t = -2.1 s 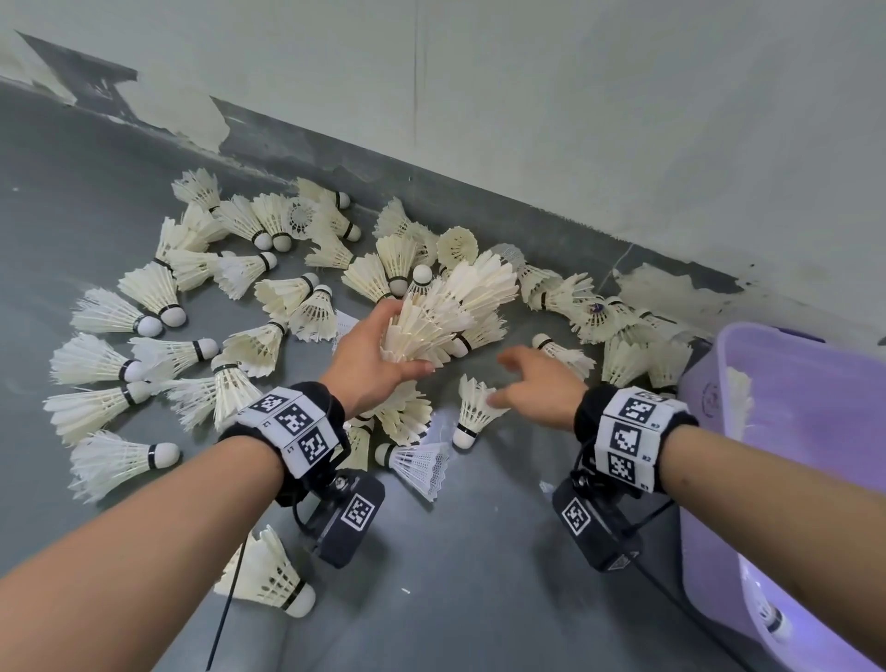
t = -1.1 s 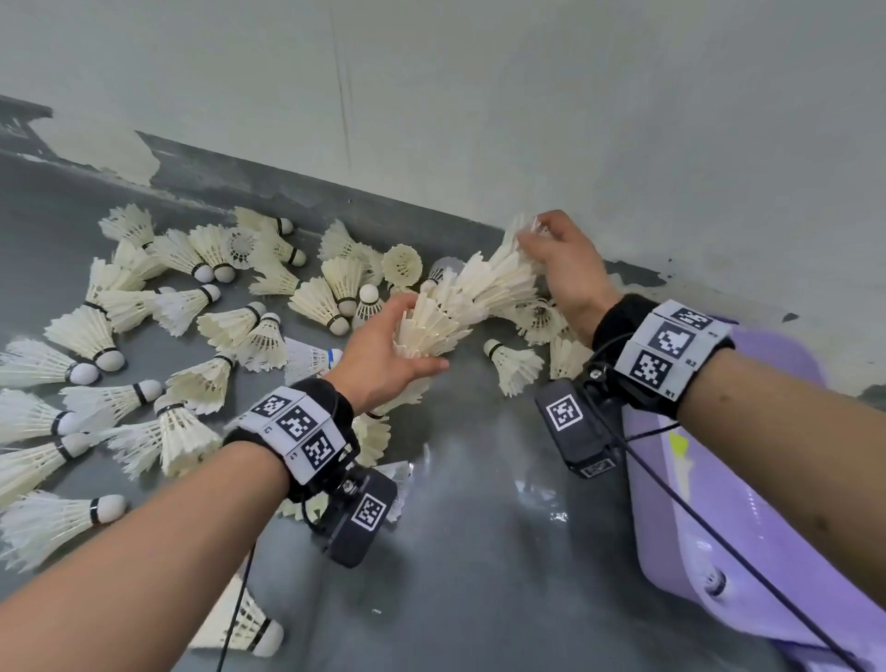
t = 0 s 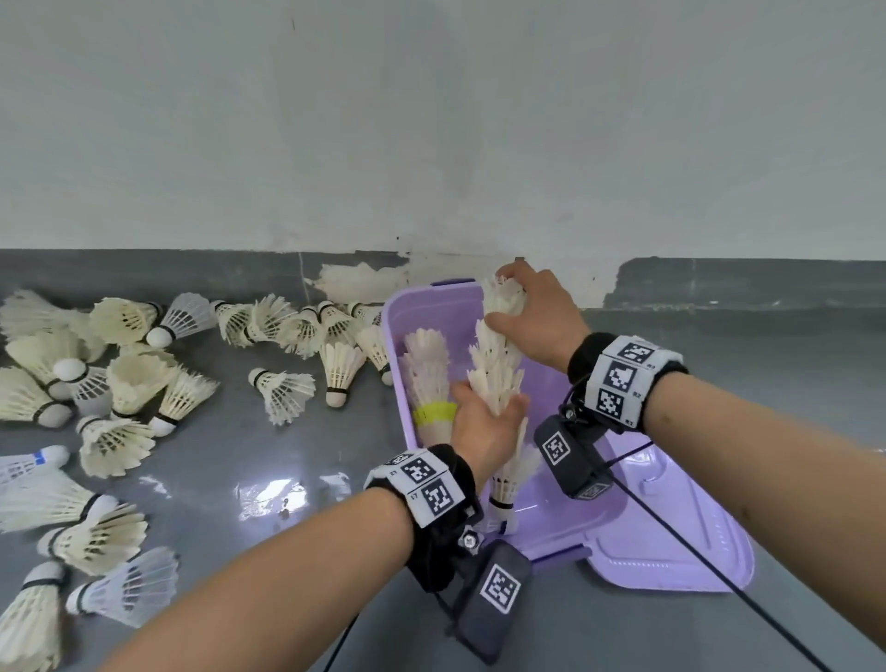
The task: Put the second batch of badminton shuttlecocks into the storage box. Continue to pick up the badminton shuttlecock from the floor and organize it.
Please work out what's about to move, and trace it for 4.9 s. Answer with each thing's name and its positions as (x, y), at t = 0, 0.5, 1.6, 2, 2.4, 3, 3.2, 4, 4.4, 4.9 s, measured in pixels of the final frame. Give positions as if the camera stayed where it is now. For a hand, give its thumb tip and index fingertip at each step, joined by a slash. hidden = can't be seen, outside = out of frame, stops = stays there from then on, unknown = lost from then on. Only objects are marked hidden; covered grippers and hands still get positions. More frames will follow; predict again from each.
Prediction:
stack of white shuttlecocks: (498, 381) (492, 405) (479, 422) (477, 425) (477, 423) (470, 417) (465, 422) (337, 454) stops
stack of white shuttlecocks: hidden hidden hidden hidden hidden hidden hidden hidden (86, 442) (126, 433)
white feather shuttlecock: (282, 392) (282, 392) (282, 392) (282, 392) (282, 392) (282, 392) (282, 392) (282, 392) (268, 377) (208, 393)
left hand: (521, 389)/(474, 384) (518, 438)/(453, 402) (475, 429)/(477, 377) (473, 429)/(470, 380) (481, 422)/(470, 374) (460, 428)/(468, 373) (457, 404)/(461, 357) (112, 436)/(122, 425) (62, 435)/(43, 413) (95, 438)/(122, 406)
right hand: (490, 314)/(495, 276) (468, 352)/(482, 310) (481, 416)/(483, 410) (468, 461)/(492, 427) (491, 501)/(472, 422) (451, 502)/(473, 406) (448, 493)/(476, 389) (263, 400)/(268, 373) (243, 374)/(290, 370) (208, 387)/(201, 372)

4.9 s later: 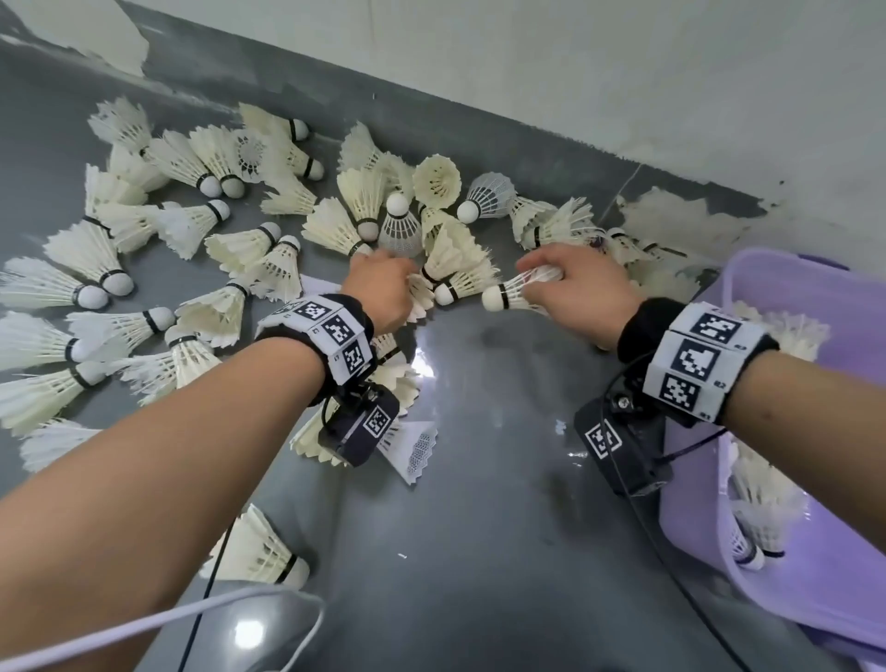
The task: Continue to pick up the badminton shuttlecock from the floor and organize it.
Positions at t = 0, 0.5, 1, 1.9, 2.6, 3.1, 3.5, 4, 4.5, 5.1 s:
stack of white shuttlecocks: (415, 294) (454, 277) (418, 291) (334, 378) (360, 351) (319, 359) (374, 358) (269, 333) (277, 345) (365, 341)
white feather shuttlecock: (521, 290) (514, 249) hidden hidden hidden hidden hidden hidden hidden hidden
white plastic shuttlecock: (408, 448) (408, 448) (408, 448) (413, 377) (367, 351) (325, 352) hidden hidden hidden hidden
white feather shuttlecock: hidden hidden hidden (378, 417) (378, 417) (410, 354) (380, 348) hidden hidden hidden
white feather shuttlecock: hidden hidden hidden (320, 460) (320, 460) (320, 460) (320, 460) (313, 464) (381, 370) (384, 321)
left hand: (398, 289)/(415, 268) (460, 214)/(467, 246) (448, 331)/(437, 259) (352, 418)/(342, 351) (386, 379)/(360, 306) (353, 377)/(322, 315) (420, 389)/(401, 293) (317, 320)/(300, 276) (324, 344)/(310, 294) (411, 366)/(397, 293)
right hand: (528, 284)/(516, 264) (513, 247)/(508, 201) (455, 288)/(439, 244) (430, 343)/(425, 348) (435, 353)/(415, 322) (428, 321)/(409, 313) (409, 331)/(393, 298) (373, 428)/(326, 448) (415, 387)/(382, 339) (401, 286)/(386, 313)

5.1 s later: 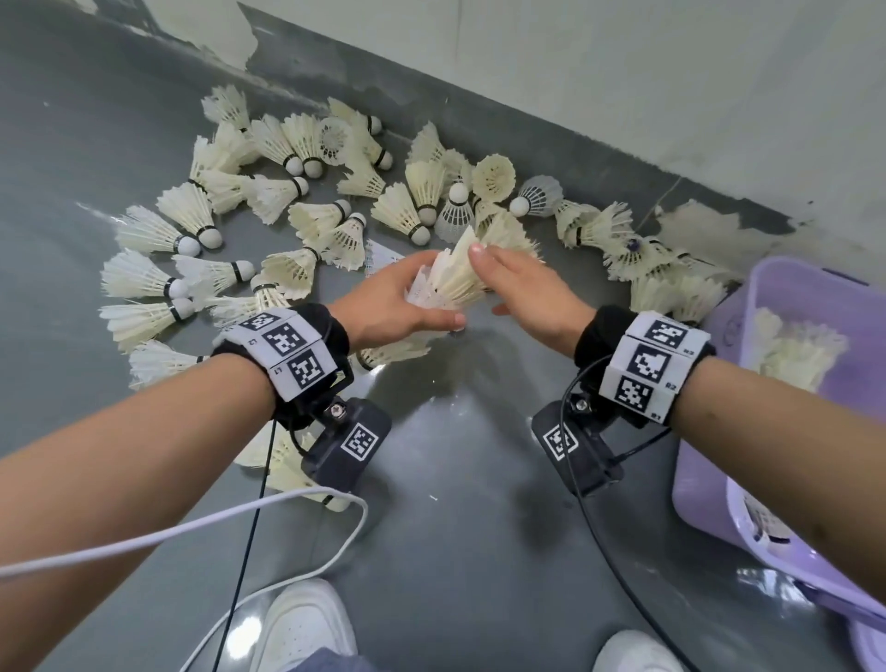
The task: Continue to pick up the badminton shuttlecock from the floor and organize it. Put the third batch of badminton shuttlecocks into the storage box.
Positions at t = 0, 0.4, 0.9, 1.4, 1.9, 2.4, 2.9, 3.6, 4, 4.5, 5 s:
stack of white shuttlecocks: (432, 294) (407, 279) (371, 282) (492, 271) (769, 301) (853, 391) (842, 416) (819, 431) (859, 388) stops
white feather shuttlecock: (430, 288) (430, 288) (422, 330) (561, 200) hidden hidden hidden hidden hidden hidden hidden
left hand: (469, 320)/(459, 260) (438, 292)/(423, 240) (394, 289)/(380, 247) (512, 292)/(504, 240) (879, 313)/(820, 271) outside/(875, 368) (832, 456)/(831, 418) (813, 431)/(836, 408) (798, 349)/(832, 331) (526, 262)/(541, 256) (451, 259)/(461, 256)
right hand: (472, 246)/(454, 269) (479, 233)/(476, 219) (436, 350)/(421, 296) (534, 218)/(548, 209) (834, 229)/outside outside (840, 397)/outside (800, 413)/outside (809, 330)/(878, 294) (631, 285)/(659, 249) (618, 293)/(689, 253)

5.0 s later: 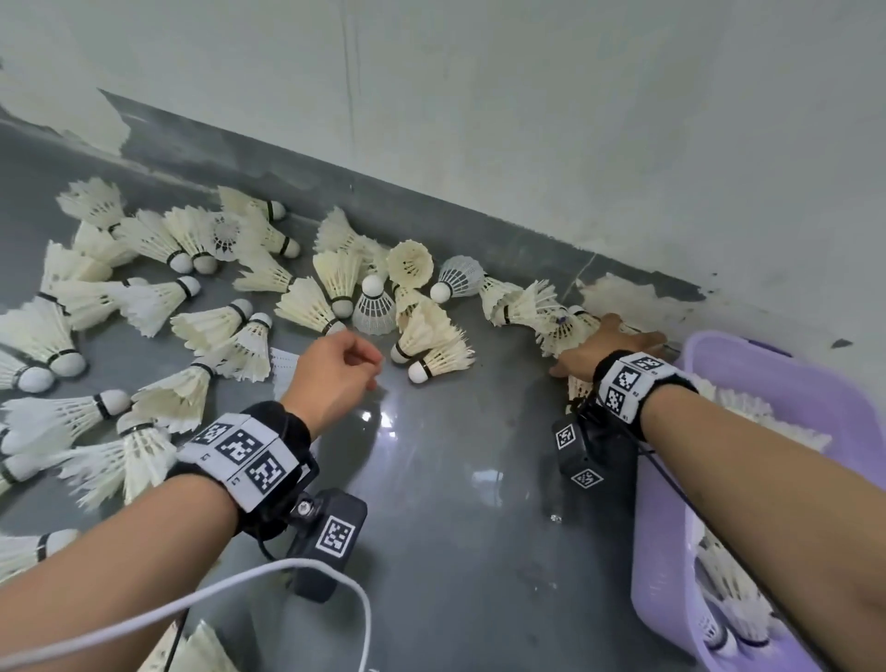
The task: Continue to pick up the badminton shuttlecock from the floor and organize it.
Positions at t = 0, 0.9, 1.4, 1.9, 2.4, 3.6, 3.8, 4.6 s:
stack of white shuttlecocks: hidden hidden (420, 456) (432, 432) (433, 384) (417, 417) (405, 415) (385, 438)
white feather shuttlecock: hidden (460, 432) (459, 392) (481, 402) (440, 373) hidden hidden hidden
white feather shuttlecock: hidden hidden (527, 454) (527, 454) (527, 454) (434, 372) (415, 396) hidden
left hand: (369, 364)/(379, 361) (396, 400)/(392, 339) (393, 451)/(414, 411) (437, 464)/(432, 409) (474, 410)/(454, 343) (463, 436)/(422, 358) (443, 442)/(426, 373) (421, 461)/(400, 393)
right hand: (553, 372)/(614, 323) (416, 403)/(445, 330) (461, 346)/(477, 386) (484, 352)/(528, 395) (444, 365)/(439, 402) (438, 374)/(448, 378) (422, 417)/(427, 414) (480, 337)/(470, 330)

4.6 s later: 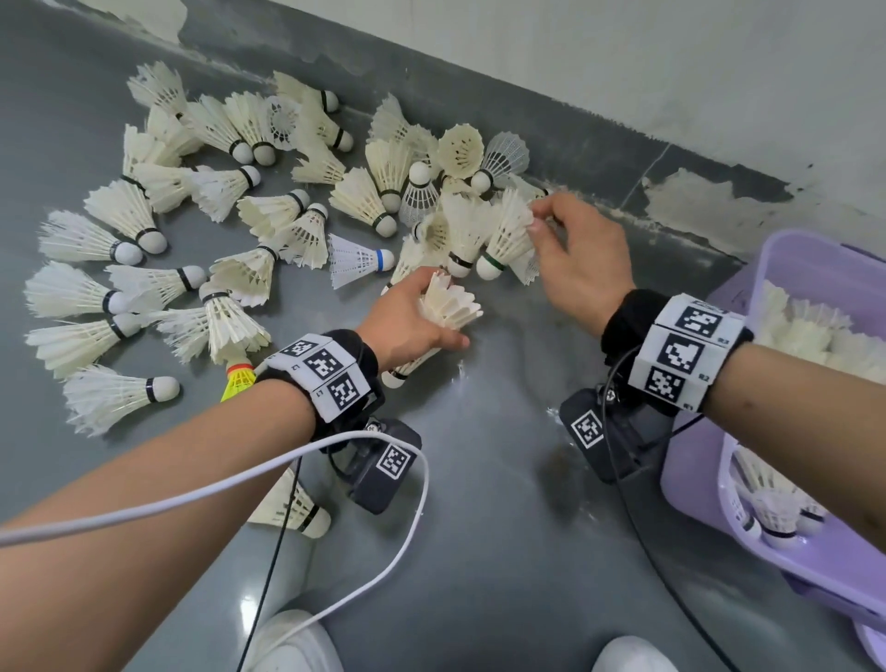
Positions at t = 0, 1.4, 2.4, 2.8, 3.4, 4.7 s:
stack of white shuttlecocks: (435, 321) (430, 307) (400, 283) (341, 287) (381, 289) (411, 286)
white feather shuttlecock: (467, 233) (528, 273) (422, 238) hidden hidden hidden
white feather shuttlecock: hidden hidden hidden (418, 290) (415, 237) hidden
left hand: (468, 343)/(451, 282) (451, 308)/(434, 284) (423, 265)/(394, 231) (361, 272)/(324, 236) (423, 316)/(390, 250) (438, 330)/(408, 272)
right hand: (537, 218)/(527, 213) (553, 239)/(543, 241) (500, 250)/(482, 229) (425, 285)/(443, 292) (434, 249)/(438, 254) (473, 233)/(453, 194)

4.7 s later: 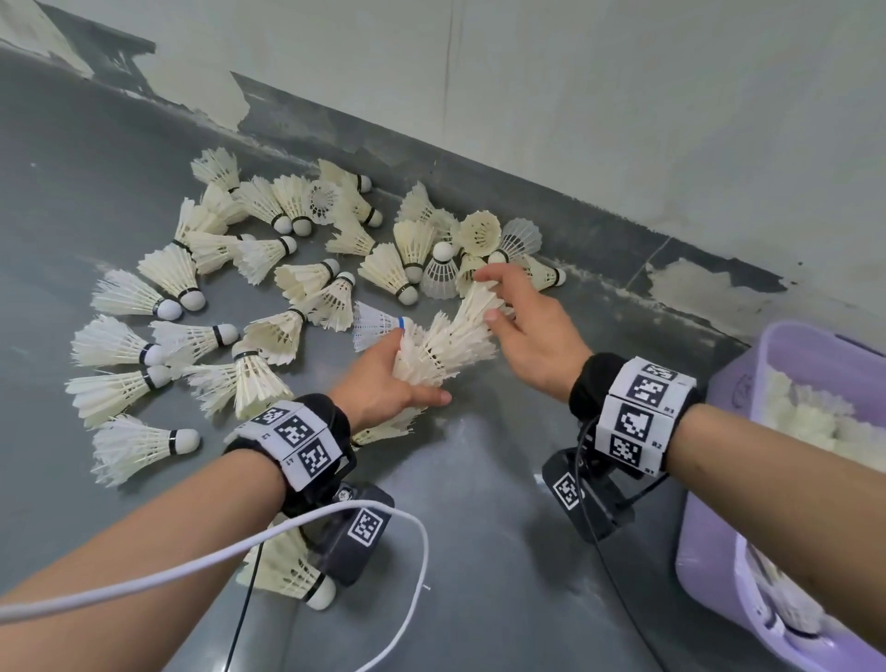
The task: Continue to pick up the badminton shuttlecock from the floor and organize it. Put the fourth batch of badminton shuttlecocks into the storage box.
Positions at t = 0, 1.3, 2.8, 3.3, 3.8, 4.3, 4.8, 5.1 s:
stack of white shuttlecocks: (432, 355) (427, 336) (331, 300) (371, 296) (526, 304) (867, 387) outside outside
white plastic shuttlecock: hidden (537, 283) (368, 226) (420, 229) hidden hidden hidden hidden
blue-banded white shuttlecock: (377, 326) (377, 326) (360, 313) (478, 199) (619, 223) hidden hidden hidden
left hand: (456, 399)/(429, 341) (452, 364)/(426, 325) (356, 346)/(335, 312) (394, 345)/(369, 308) (547, 371)/(529, 314) outside/(826, 320) outside outside/(858, 456)
right hand: (492, 311)/(475, 275) (564, 280)/(553, 258) (379, 360)/(357, 335) (505, 176)/(499, 211) (621, 183)/(616, 235) outside outside (880, 424)/outside

